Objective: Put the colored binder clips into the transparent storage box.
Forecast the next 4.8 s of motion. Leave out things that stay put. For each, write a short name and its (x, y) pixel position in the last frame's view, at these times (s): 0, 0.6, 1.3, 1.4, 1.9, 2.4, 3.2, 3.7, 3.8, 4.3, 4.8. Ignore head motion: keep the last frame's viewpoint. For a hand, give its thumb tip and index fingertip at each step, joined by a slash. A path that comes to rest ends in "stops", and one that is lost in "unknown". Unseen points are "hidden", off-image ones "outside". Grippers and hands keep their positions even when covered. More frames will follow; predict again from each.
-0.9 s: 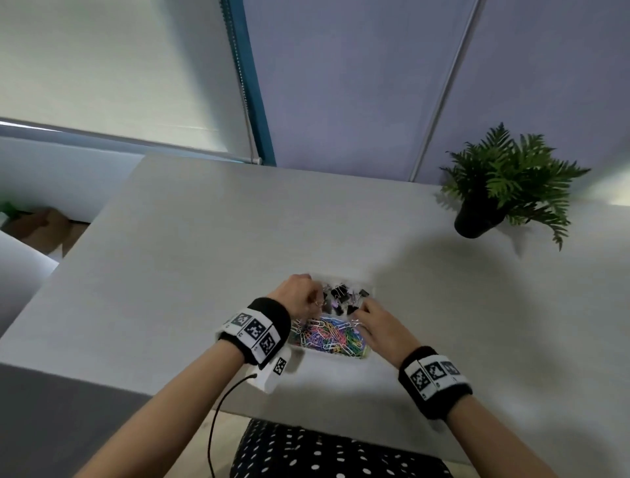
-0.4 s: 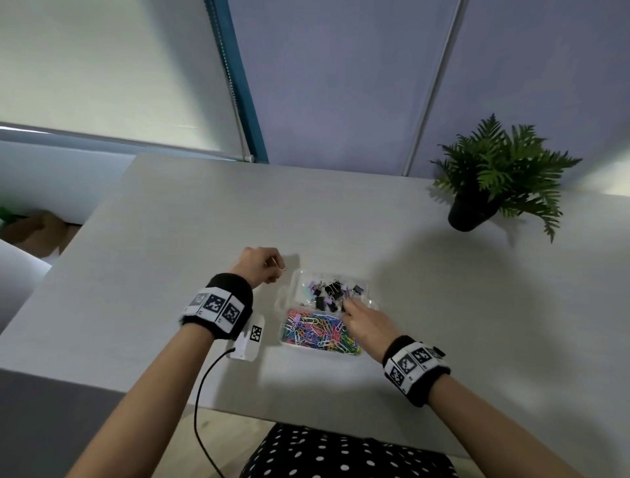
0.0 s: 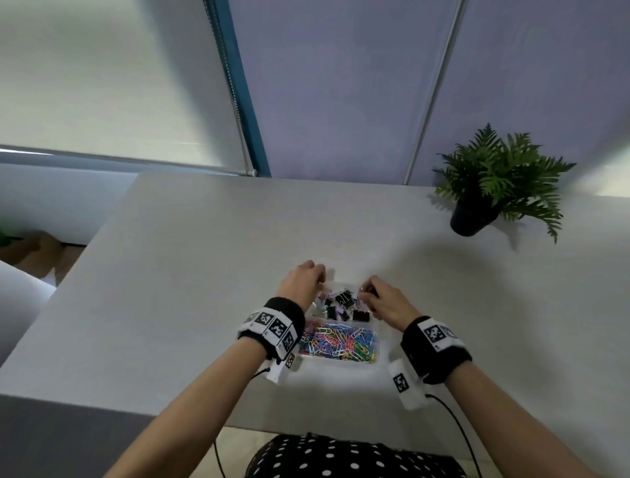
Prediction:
transparent storage box with clips: (341, 323) (341, 323) (341, 323) (341, 323) (341, 323) (341, 323) (330, 318) (331, 317) (330, 317) (331, 320) (346, 309)
left hand: (323, 283)/(322, 279) (312, 322)/(303, 324) (305, 307)/(301, 311) (306, 285)/(302, 291) (305, 306)/(312, 288) (292, 325)/(283, 295) (291, 328)/(286, 304) (291, 328)/(288, 304) (291, 329)/(288, 304) (288, 328)/(288, 305) (303, 319)/(301, 295)
right hand: (359, 292)/(362, 293) (350, 345)/(337, 330) (362, 337)/(357, 339) (373, 360)/(366, 359) (343, 328)/(330, 332) (337, 329)/(320, 337) (324, 331)/(293, 331) (325, 323)/(292, 317) (319, 329)/(290, 324) (356, 322)/(336, 314) (389, 321)/(392, 295)

